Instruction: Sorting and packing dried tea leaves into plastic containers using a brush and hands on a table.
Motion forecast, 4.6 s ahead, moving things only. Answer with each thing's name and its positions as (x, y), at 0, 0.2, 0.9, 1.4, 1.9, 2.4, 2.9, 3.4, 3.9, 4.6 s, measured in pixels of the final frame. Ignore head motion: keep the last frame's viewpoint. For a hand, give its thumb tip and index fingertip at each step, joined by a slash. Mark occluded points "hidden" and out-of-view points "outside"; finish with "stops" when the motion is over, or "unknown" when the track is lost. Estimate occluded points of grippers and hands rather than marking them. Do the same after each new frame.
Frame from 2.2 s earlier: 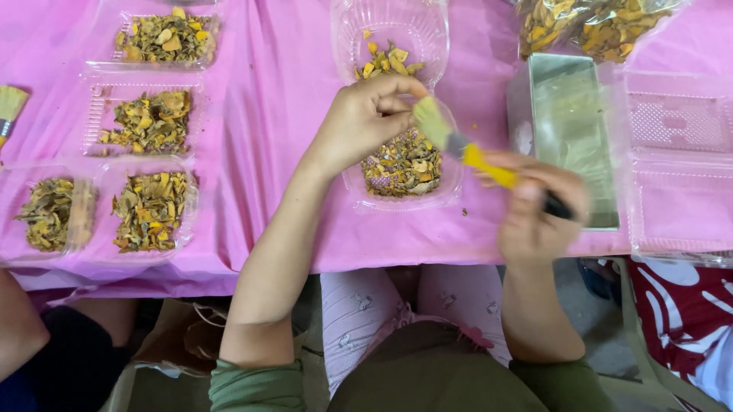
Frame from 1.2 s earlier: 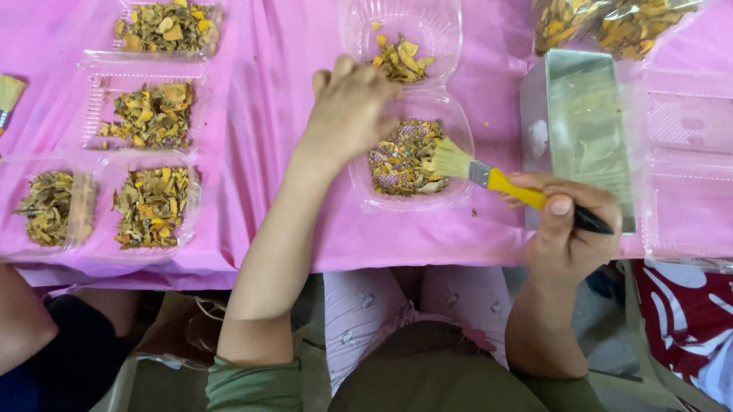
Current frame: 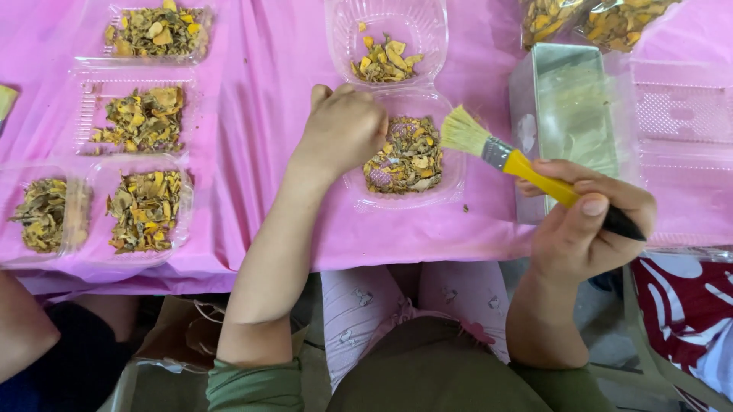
yellow-handled brush: (529, 171) (532, 173) (537, 165) (469, 174) (516, 170) (544, 180) (535, 182) (534, 182) (544, 155) (451, 179)
yellow dried leaf piece: hidden hidden hidden (419, 106) (386, 65) (359, 32) stops
crumpled brown leaf piece: hidden hidden hidden hidden hidden hidden hidden (405, 131) (415, 102) (409, 99)
left hand: (372, 138)/(368, 145) (379, 150)/(389, 146) (381, 132)/(368, 150) (418, 107)/(422, 108) (372, 72)/(382, 39) (415, 177)/(411, 153) (374, 154)/(409, 134) (406, 145)/(379, 148) (419, 120)/(427, 115) (414, 113)/(425, 104)
right hand: (595, 199)/(584, 186) (600, 203)/(590, 188) (609, 197)/(599, 183) (528, 181)/(515, 171) (578, 194)/(568, 185) (612, 203)/(603, 189) (597, 198)/(589, 189) (593, 198)/(585, 188) (582, 196)/(574, 185) (510, 187)/(498, 176)

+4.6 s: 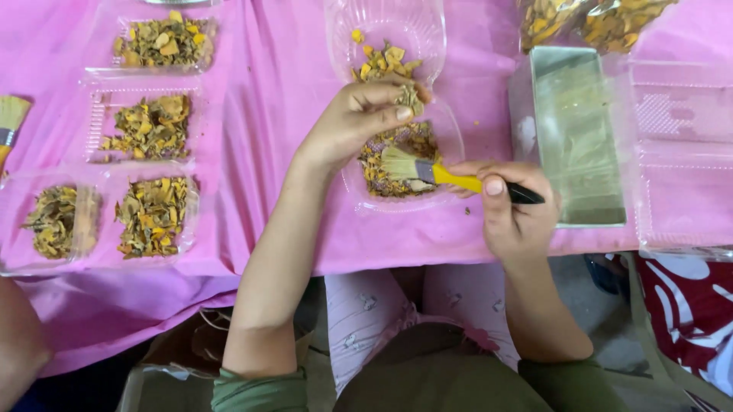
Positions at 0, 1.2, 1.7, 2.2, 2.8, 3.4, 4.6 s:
yellow-handled brush: (452, 177) (492, 158) (447, 159) (537, 171) (533, 177) (439, 170) (516, 166)
crumpled brown leaf piece: (409, 100) (414, 114) (400, 76) hidden hidden hidden hidden
left hand: (414, 113)/(426, 104) (412, 119)/(413, 112) (405, 89)/(411, 88) (367, 63)/(381, 41) (383, 135)/(380, 152) (382, 108)/(389, 91) (390, 52)/(398, 37)
right hand: (511, 184)/(499, 173) (532, 161)/(518, 153) (492, 168)/(483, 157) (604, 196)/(590, 181) (595, 198)/(583, 184) (481, 170)/(473, 168) (571, 184)/(546, 170)

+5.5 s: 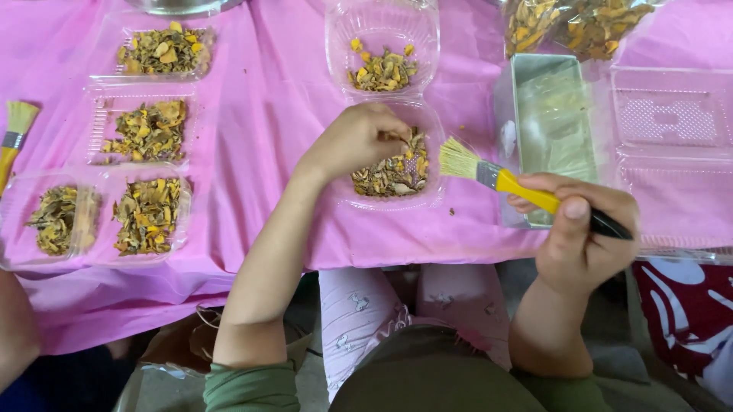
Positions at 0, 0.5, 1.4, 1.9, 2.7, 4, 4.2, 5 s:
yellow-handled brush: (520, 189) (467, 162) (443, 181) (462, 157) (541, 205) (469, 168) (448, 174) (503, 188)
yellow-brown leaf piece: (412, 140) (395, 128) (403, 116) (398, 110) hidden hidden hidden hidden
left hand: (401, 146)/(398, 149) (397, 127)/(405, 119) (398, 118)/(404, 110) (394, 117)/(400, 109) (404, 181)/(404, 171) (394, 123)/(399, 112) (394, 124)/(400, 116) (363, 154)/(353, 147)
right hand: (578, 204)/(557, 193) (514, 180)/(505, 176) (491, 182)/(471, 173) (499, 189)/(491, 169) (605, 223)/(592, 210) (508, 187)/(496, 175) (497, 181)/(485, 174) (548, 200)/(543, 191)

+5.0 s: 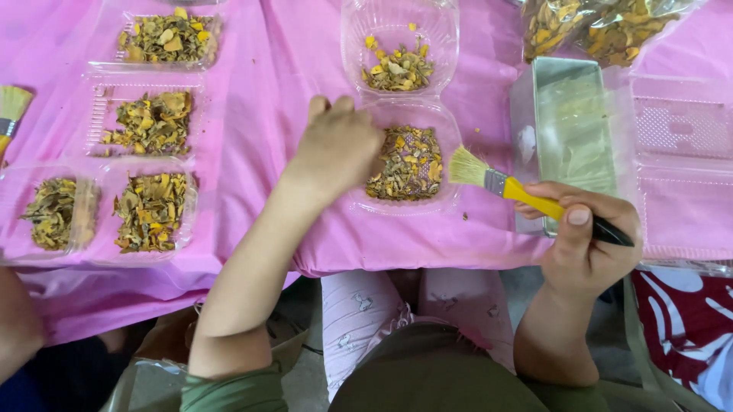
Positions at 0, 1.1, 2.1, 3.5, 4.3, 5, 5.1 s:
yellow-handled brush: (526, 195) (497, 166) (551, 197) (507, 162) (487, 184) (541, 210) (542, 209)
yellow dried leaf piece: hidden hidden hidden (418, 123) (409, 109) hidden hidden
left hand: (374, 152)/(364, 145) (404, 120)/(418, 107) (420, 178)/(403, 151) (411, 133)/(423, 126) (406, 97)/(418, 80) (378, 131)/(379, 135) (382, 131)/(376, 131)
right hand: (575, 209)/(567, 199) (523, 196)/(516, 187) (604, 213)/(597, 204) (544, 181)/(530, 172) (521, 193)/(504, 184) (593, 226)/(579, 217) (594, 224)/(580, 215)

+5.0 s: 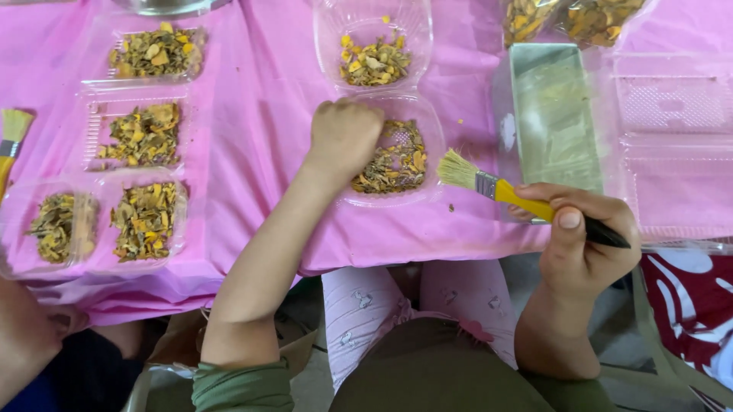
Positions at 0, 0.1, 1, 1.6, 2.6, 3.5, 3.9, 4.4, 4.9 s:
yellow-handled brush: (518, 198) (519, 197) (442, 154) (494, 167) (500, 162) (460, 176) (482, 184) (518, 194) (508, 190)
yellow dried leaf piece: hidden hidden hidden hidden (412, 121) (374, 75) hidden hidden hidden
left hand: (365, 129)/(366, 134) (368, 129)/(363, 129) (390, 116)/(400, 107) (353, 59)/(368, 49) (408, 129)/(409, 133) (375, 82)/(375, 89) (343, 95)/(332, 84) (334, 114)/(340, 100) (384, 151)/(371, 163)
right hand: (568, 211)/(558, 203) (569, 210)/(558, 202) (487, 161)/(479, 159) (545, 179)/(536, 173) (535, 188)/(531, 173) (493, 185)/(485, 177) (524, 197)/(516, 185) (567, 207)/(565, 197) (557, 201)/(554, 190)

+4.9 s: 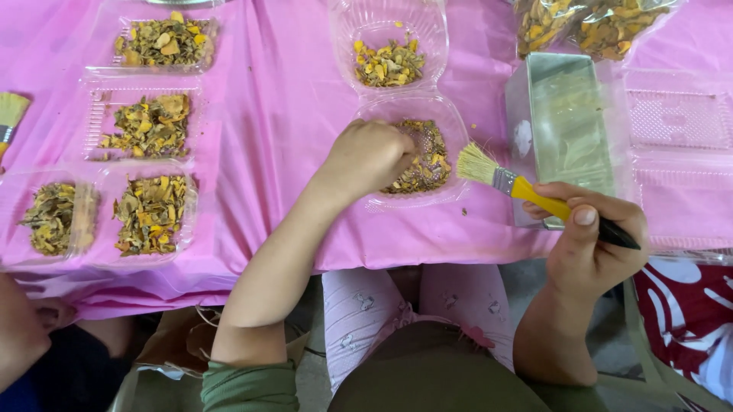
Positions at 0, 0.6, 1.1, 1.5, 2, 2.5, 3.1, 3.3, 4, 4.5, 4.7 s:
yellow-handled brush: (534, 196) (468, 166) (496, 160) (493, 183) (531, 190) (526, 192) (522, 193) (512, 178) (513, 152) (495, 159) (488, 176)
orange dried leaf sliver: hidden (409, 109) (409, 99) (377, 43) hidden hidden hidden hidden hidden hidden hidden
pale dried leaf piece: hidden hidden hidden hidden hidden hidden hidden (414, 131) (409, 107) (401, 106) (402, 99)
left hand: (399, 153)/(386, 164) (415, 113)/(426, 99) (401, 109)/(415, 99) (368, 52)/(382, 39) (388, 167)/(406, 155) (399, 133)/(412, 115) (387, 154)/(394, 159) (405, 131)/(417, 135) (411, 112)/(415, 93) (409, 113)/(412, 96) (407, 97)/(410, 83)
right hand: (586, 208)/(579, 198) (514, 194)/(504, 190) (526, 213)/(520, 192) (535, 202)/(529, 191) (576, 209)/(571, 195) (571, 208)/(565, 198) (566, 207)/(557, 198) (554, 193)/(545, 182) (544, 184)/(530, 179) (529, 185)/(516, 180) (530, 180)/(517, 181)

